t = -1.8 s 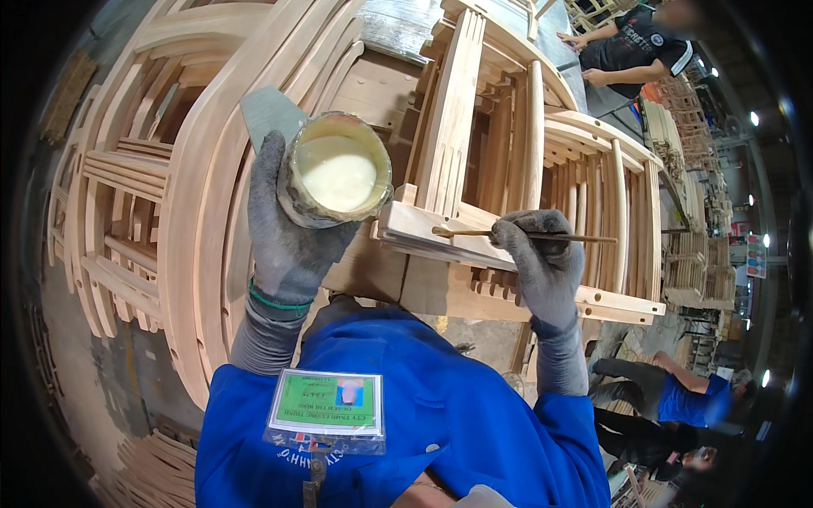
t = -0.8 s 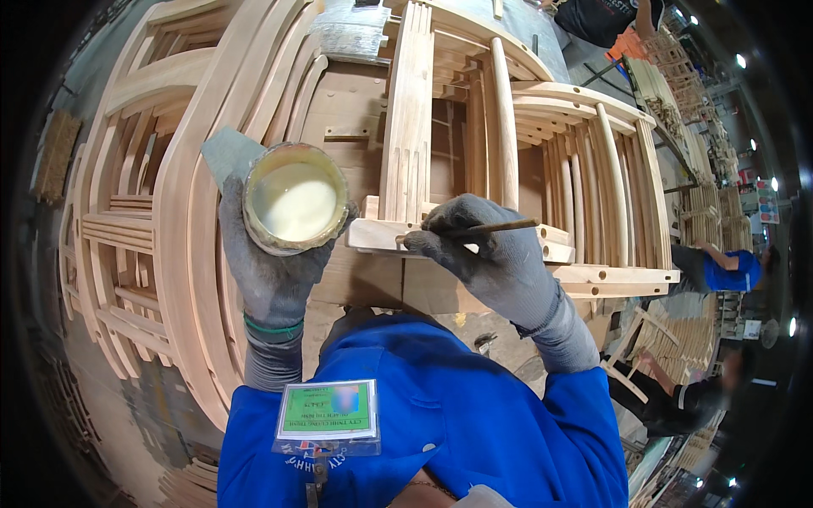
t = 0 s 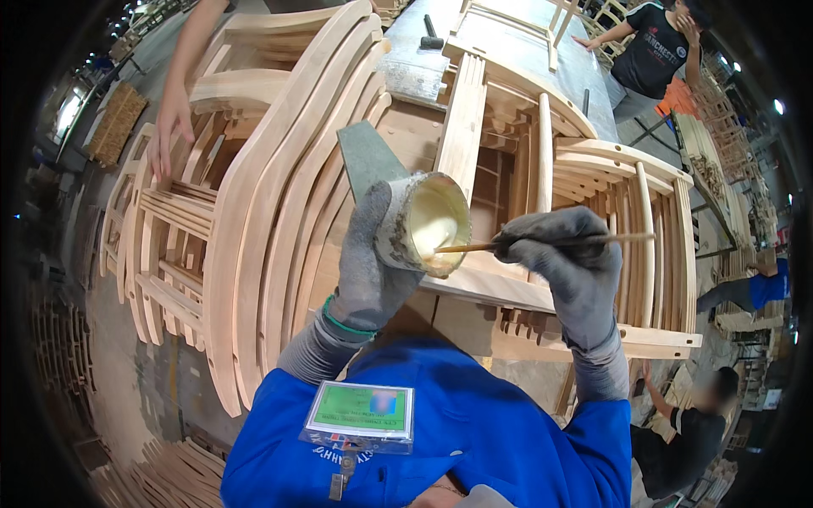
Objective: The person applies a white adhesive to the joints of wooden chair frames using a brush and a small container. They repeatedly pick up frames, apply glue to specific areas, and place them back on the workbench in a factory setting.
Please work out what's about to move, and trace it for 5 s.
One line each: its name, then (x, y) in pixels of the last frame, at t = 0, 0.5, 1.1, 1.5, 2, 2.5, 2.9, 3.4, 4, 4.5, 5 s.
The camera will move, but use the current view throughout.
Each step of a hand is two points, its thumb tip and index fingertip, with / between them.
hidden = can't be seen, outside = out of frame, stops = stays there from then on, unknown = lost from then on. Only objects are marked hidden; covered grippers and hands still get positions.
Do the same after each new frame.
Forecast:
small round glue container: (426, 225) (428, 191) (400, 211) (387, 207) (423, 188) (429, 198) (427, 190) (424, 203) (423, 207) (425, 211) (416, 208)
thin wooden glue brush: (544, 243) (506, 163) (542, 46) (528, 45) (543, 130) (517, 161) (493, 162) (528, 47) (509, 36) (495, 24) (504, 28)
gray-green sandpaper piece: (370, 159) (377, 143) (359, 164) (351, 164) (362, 150) (366, 155) (369, 153) (363, 168) (360, 172) stops
left hand: (371, 186)/(428, 180) (373, 163)/(426, 155) (350, 187)/(405, 178) (345, 186)/(394, 173) (368, 169)/(412, 155) (374, 177)/(424, 161) (371, 172)/(422, 157) (367, 187)/(412, 173) (366, 191)/(411, 177) (367, 194)/(410, 178) (360, 192)/(405, 176)
right hand: (529, 243)/(536, 225) (530, 148)/(514, 151) (545, 36)/(539, 41) (534, 35)/(525, 39) (524, 143)/(522, 134) (528, 152)/(521, 148) (511, 141)/(496, 148) (525, 33)/(529, 42) (499, 26)/(506, 35) (478, 20)/(490, 25) (486, 23)/(495, 28)

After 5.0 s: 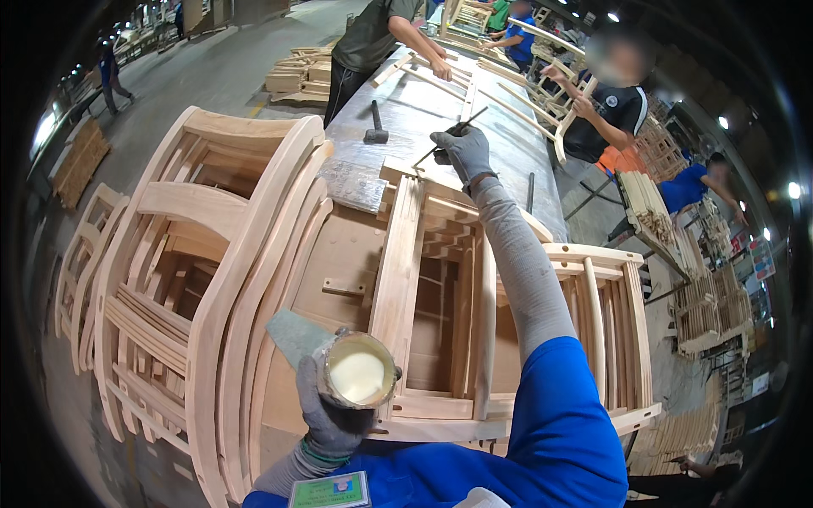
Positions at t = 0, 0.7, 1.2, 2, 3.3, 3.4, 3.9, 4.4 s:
small round glue container: (357, 371) (327, 371) (320, 486) outside outside outside outside outside
thin wooden glue brush: (450, 137) (487, 239) (522, 377) outside (194, 471) (196, 471) (196, 489) (198, 489)
gray-green sandpaper piece: (295, 337) (266, 350) (249, 479) hidden hidden hidden outside (132, 506)
left hand: (299, 359)/(344, 334) (279, 368)/(319, 334) (270, 491)/(290, 460) outside outside unknown
right hand: (431, 133)/(440, 137) (614, 256)/(609, 262) (539, 370)/(531, 363) outside (194, 477)/(194, 469) (195, 476)/(197, 469) (189, 488)/(196, 486) (190, 488)/(197, 484)

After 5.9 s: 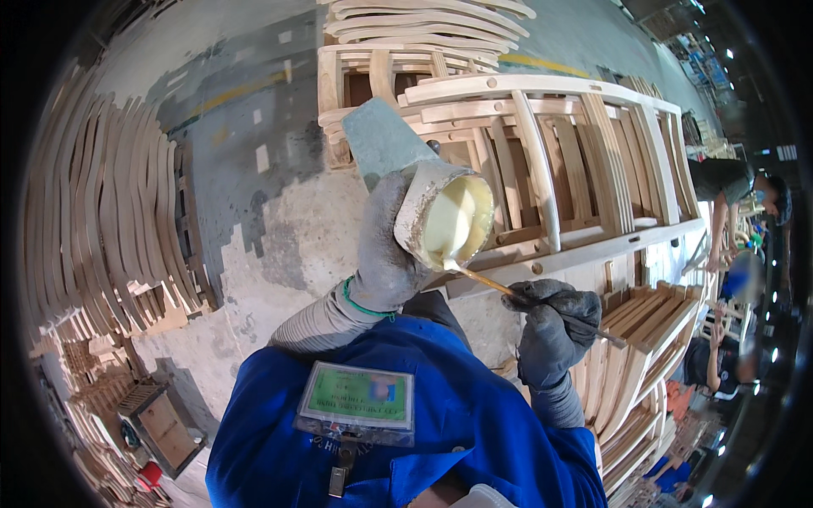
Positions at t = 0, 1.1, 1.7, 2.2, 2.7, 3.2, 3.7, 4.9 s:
small round glue container: (446, 217) (385, 204) (374, 208) (415, 181) (486, 195) (533, 195) (516, 172) (511, 165)
thin wooden glue brush: (533, 304) (498, 48) (488, 44) (535, 104) (601, 229) (585, 197) (646, 99) (641, 94)
gray-green sandpaper piece: (380, 138) (315, 170) (300, 174) (349, 129) (427, 119) (494, 127) (482, 117) (474, 109)
left hand: (440, 226)/(431, 170) (349, 208)/(348, 179) (331, 209)/(343, 181) (381, 175)/(391, 151) (488, 226)/(472, 164) (539, 216)/(530, 168) (482, 144)/(508, 140) (471, 138)/(496, 132)
right hand: (538, 312)/(558, 302) (487, 53)/(493, 50) (478, 51)/(489, 52) (569, 113)/(563, 111) (575, 237)/(580, 215) (608, 189)/(593, 186) (650, 90)/(645, 92) (628, 88)/(628, 87)

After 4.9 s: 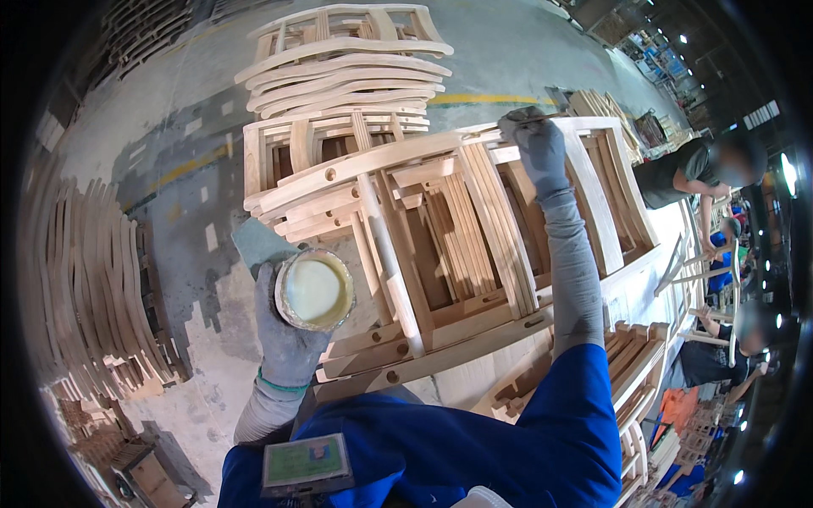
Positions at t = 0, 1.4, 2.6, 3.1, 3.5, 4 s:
small round glue container: (314, 291) (377, 367) (355, 352) (356, 352) (385, 376) (353, 383)
thin wooden glue brush: (518, 122) (593, 333) (558, 288) (577, 300) (513, 447) (596, 402)
gray-green sandpaper piece: (259, 244) (349, 302) (319, 291) (321, 290) (359, 305) (330, 323)
left hand: (258, 278)/(292, 258) (346, 361)/(360, 319) (339, 366)/(332, 312) (311, 332)/(345, 314) (341, 336)/(393, 339) (312, 348)/(361, 350)
right hand: (498, 121)/(500, 118) (595, 323)/(587, 314) (543, 295)/(549, 288) (572, 299)/(573, 290) (491, 436)/(506, 425) (578, 405)/(586, 398)

